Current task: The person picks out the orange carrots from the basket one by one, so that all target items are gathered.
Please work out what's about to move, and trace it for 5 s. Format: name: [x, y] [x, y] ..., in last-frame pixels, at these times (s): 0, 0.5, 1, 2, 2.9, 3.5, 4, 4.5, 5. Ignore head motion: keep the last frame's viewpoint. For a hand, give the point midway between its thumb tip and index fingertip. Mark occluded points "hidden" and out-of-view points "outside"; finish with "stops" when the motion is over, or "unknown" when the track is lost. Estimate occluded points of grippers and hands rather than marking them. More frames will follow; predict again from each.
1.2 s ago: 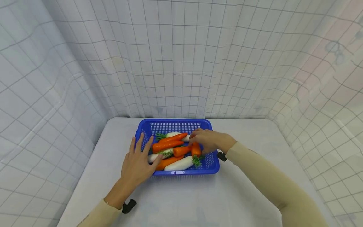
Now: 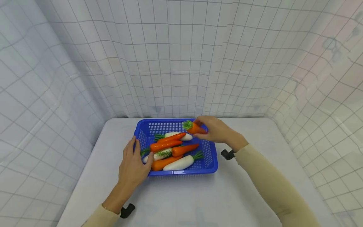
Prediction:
orange toy carrot: [197, 129] [213, 122] [221, 134] [221, 146] stops
right hand: [189, 131] [206, 118] [215, 126] [216, 139] [215, 129] [193, 130] [172, 142] [155, 146] [152, 148]

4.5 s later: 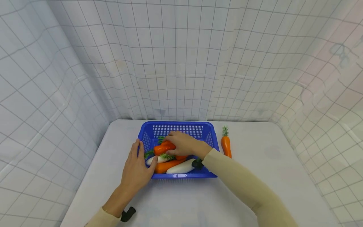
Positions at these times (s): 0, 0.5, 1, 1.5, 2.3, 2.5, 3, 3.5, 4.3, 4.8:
orange toy carrot: [166, 148] [164, 150] [164, 150] [169, 145] [190, 135] [197, 133] [215, 132] [232, 135] [241, 147] [238, 149]
right hand: [159, 148] [155, 150] [156, 150] [161, 145] [180, 135] [187, 133] [204, 130] [221, 130] [233, 140] [232, 143]

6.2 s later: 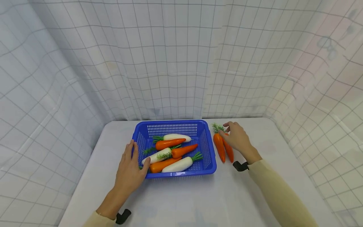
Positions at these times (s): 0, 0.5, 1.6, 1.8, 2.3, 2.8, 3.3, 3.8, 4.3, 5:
orange toy carrot: [183, 151] [183, 151] [179, 152] [179, 152] [178, 147] [183, 136] [196, 129] [208, 123] [226, 119] [238, 135]
right hand: [216, 129] [189, 130] [170, 155] [170, 155] [169, 149] [174, 140] [186, 128] [203, 118] [223, 111] [232, 124]

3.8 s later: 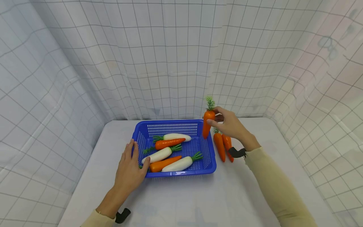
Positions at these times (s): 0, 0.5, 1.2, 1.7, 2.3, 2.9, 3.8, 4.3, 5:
orange toy carrot: [208, 123] [226, 119] [238, 134] [238, 142] stops
right hand: [203, 117] [223, 111] [232, 124] [232, 132] [231, 136] [230, 136] [233, 132] [219, 126] [188, 132]

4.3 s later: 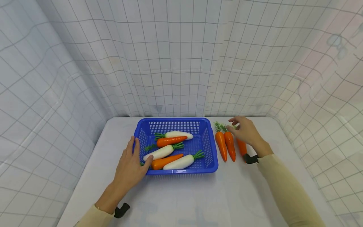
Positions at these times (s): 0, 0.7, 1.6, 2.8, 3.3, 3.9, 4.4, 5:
orange toy carrot: [171, 141] [171, 141] [170, 142] [178, 131] [195, 126] [217, 126] [237, 129] [251, 140]
right hand: [222, 125] [191, 130] [169, 141] [179, 133] [196, 129] [217, 132] [235, 136] [248, 145]

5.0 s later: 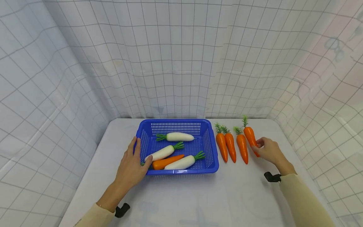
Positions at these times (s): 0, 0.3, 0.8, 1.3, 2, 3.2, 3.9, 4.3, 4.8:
light orange toy carrot: [166, 162] [166, 162] [166, 162] [166, 162] [166, 162] [165, 163] [166, 161] [170, 154] [182, 145]
right hand: [248, 146] [249, 150] [248, 151] [246, 144] [206, 135] [164, 161] [164, 159] [169, 153] [180, 145]

